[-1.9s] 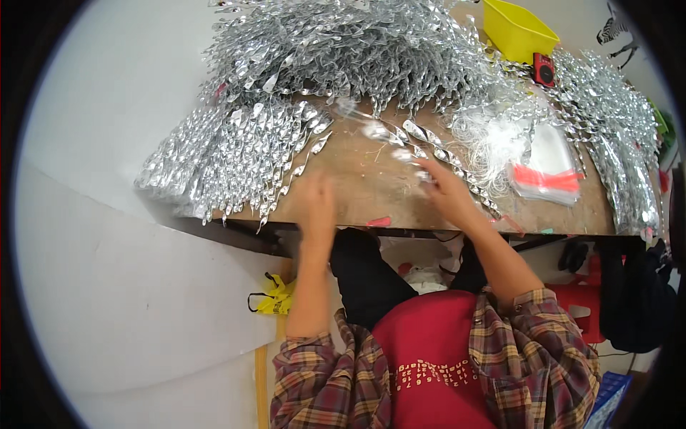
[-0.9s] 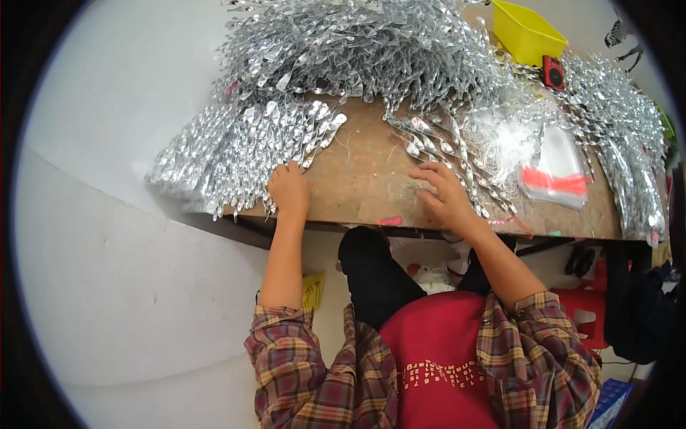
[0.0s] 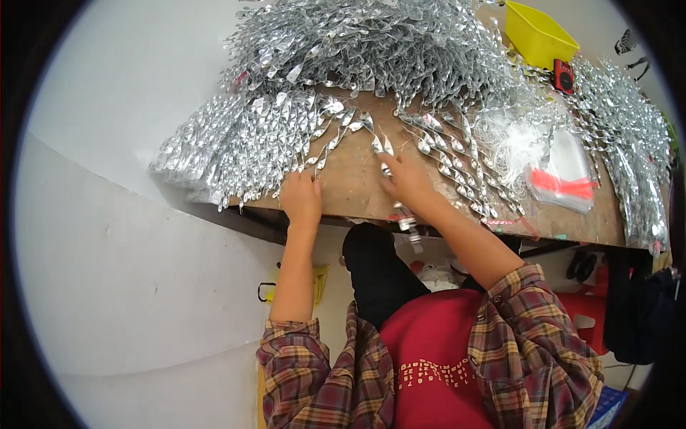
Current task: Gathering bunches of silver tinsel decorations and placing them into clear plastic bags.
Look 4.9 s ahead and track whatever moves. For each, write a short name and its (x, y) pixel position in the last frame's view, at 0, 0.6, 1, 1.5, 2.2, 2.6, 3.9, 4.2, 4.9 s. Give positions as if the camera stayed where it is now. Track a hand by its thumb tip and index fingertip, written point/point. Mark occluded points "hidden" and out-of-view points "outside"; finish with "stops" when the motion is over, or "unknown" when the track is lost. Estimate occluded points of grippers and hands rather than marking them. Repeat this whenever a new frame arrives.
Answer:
bunch of silver spiral tinsel decorations: (456, 164) (456, 164) (456, 164) (456, 164) (438, 163) stops
left hand: (317, 182)/(309, 175) (329, 171)/(322, 167) (384, 198)/(382, 190) (304, 173)/(303, 164) (290, 171)/(280, 168) (280, 183)/(270, 180) (419, 218)/(409, 205) (288, 167)/(277, 155) (279, 161)/(270, 161)
right hand: (382, 182)/(382, 156) (394, 174)/(395, 152) (383, 173)/(392, 143) (372, 192)/(367, 167) (400, 185)/(391, 169) (399, 185)/(391, 170) (388, 185)/(389, 159) (397, 188)/(393, 166) (397, 189)/(393, 168)

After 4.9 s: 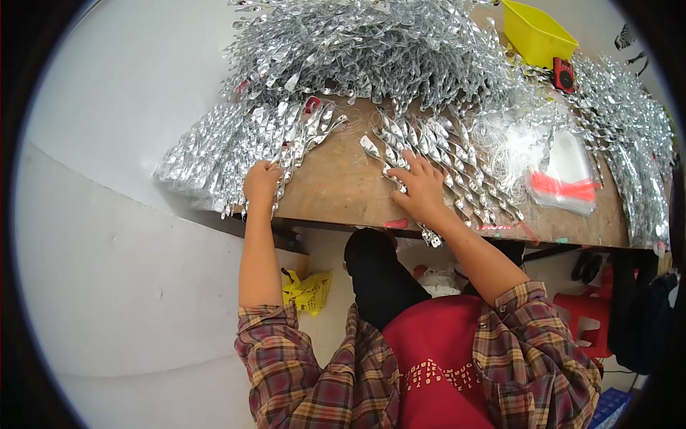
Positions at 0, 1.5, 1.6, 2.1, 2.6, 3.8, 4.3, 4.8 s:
bunch of silver spiral tinsel decorations: (437, 169) (437, 169) (437, 169) (437, 169) (428, 170) (423, 172) (423, 172) (412, 179)
left hand: (279, 170)/(271, 170) (289, 163)/(286, 156) (278, 168)/(276, 162) (280, 168)/(279, 163) (361, 178)/(354, 167) (287, 195)/(280, 197) (298, 195)/(294, 199) (373, 212)/(361, 199)
right hand: (395, 195)/(391, 175) (390, 192)/(384, 185) (390, 192)/(384, 185) (390, 191)/(384, 183) (392, 187)/(384, 168) (394, 191)/(385, 182) (390, 193)/(382, 183) (441, 183)/(433, 164)

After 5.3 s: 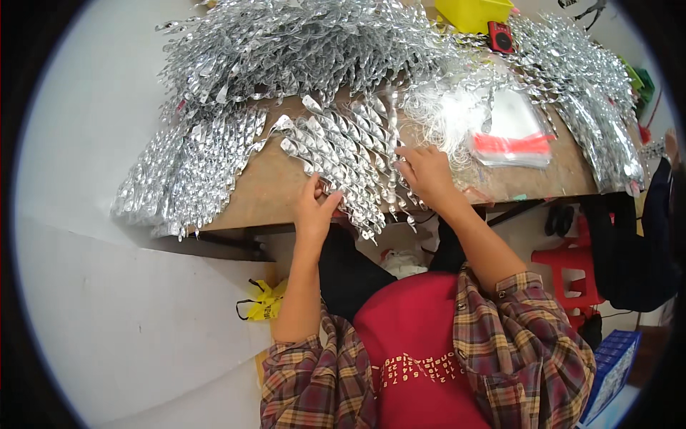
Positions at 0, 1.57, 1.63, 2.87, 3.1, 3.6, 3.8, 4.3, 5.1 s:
bunch of silver spiral tinsel decorations: (352, 164) (361, 166) (358, 166) (365, 187) (368, 185) (372, 187) (369, 187) (371, 186) (373, 196)
left hand: (333, 192)/(314, 175) (320, 119)/(309, 105) (321, 107)/(311, 95) (360, 182)/(339, 160) (354, 180)/(332, 161) (353, 190)/(324, 170) (350, 192)/(322, 170) stops
right hand: (402, 164)/(402, 151) (388, 188)/(391, 159) (385, 191)/(385, 161) (376, 179)/(366, 156) (384, 153)/(376, 135) (328, 108)/(332, 109) (329, 117)/(334, 119) (334, 116)/(338, 120) (320, 135)/(324, 139)

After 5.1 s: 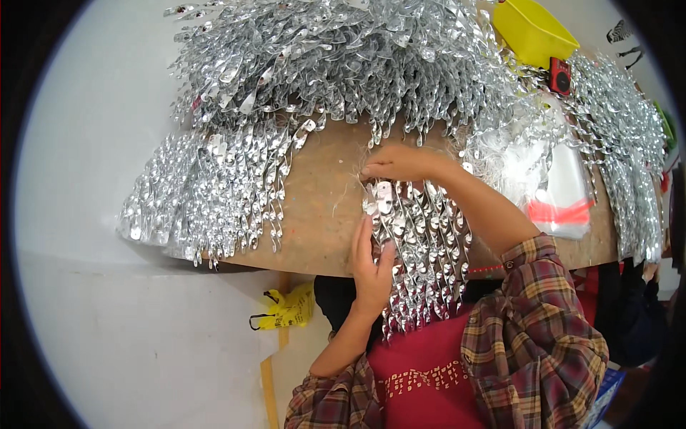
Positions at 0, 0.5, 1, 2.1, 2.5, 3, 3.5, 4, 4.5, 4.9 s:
bunch of silver spiral tinsel decorations: (418, 251) (422, 241) (428, 241) (429, 246) (430, 238) (448, 255) stops
clear plastic bag with red strip: (558, 193) (558, 193) (558, 193) (558, 193) (550, 187) (550, 188) (582, 256) (534, 268) (535, 281) (534, 281)
left hand: (390, 245)/(370, 220) (389, 227)/(373, 204) (398, 231)/(381, 204) (404, 217)/(388, 191) (396, 216)/(381, 191) (411, 239)/(405, 213) (525, 319)/(531, 295) (495, 295)/(498, 288) (507, 284)/(501, 289) (509, 294)/(502, 298)
right hand: (368, 172)/(369, 173) (424, 160)/(416, 156) (461, 173)/(452, 158) (434, 224)/(441, 198) (559, 194)/(566, 187) (578, 183)/(579, 183) (582, 265)/(581, 267) (509, 296)/(508, 297) (514, 299)/(522, 295) (517, 298)/(524, 293)

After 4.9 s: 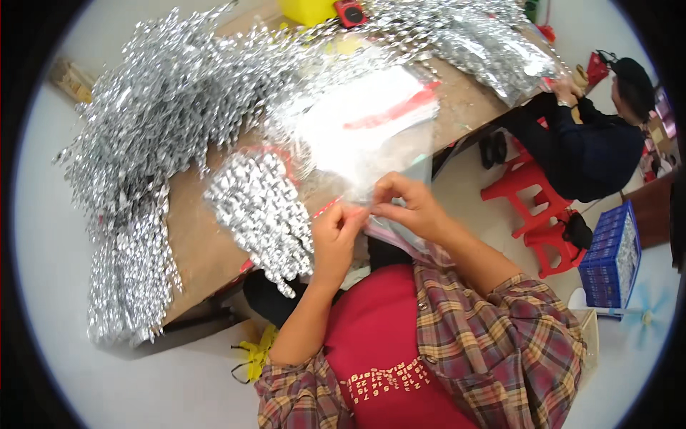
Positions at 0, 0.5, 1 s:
left hand: (362, 211)/(362, 219) (357, 213)/(350, 226) (337, 177)/(331, 197)
right hand: (375, 210)/(378, 199) (400, 204)/(389, 188) (415, 192)/(399, 166)

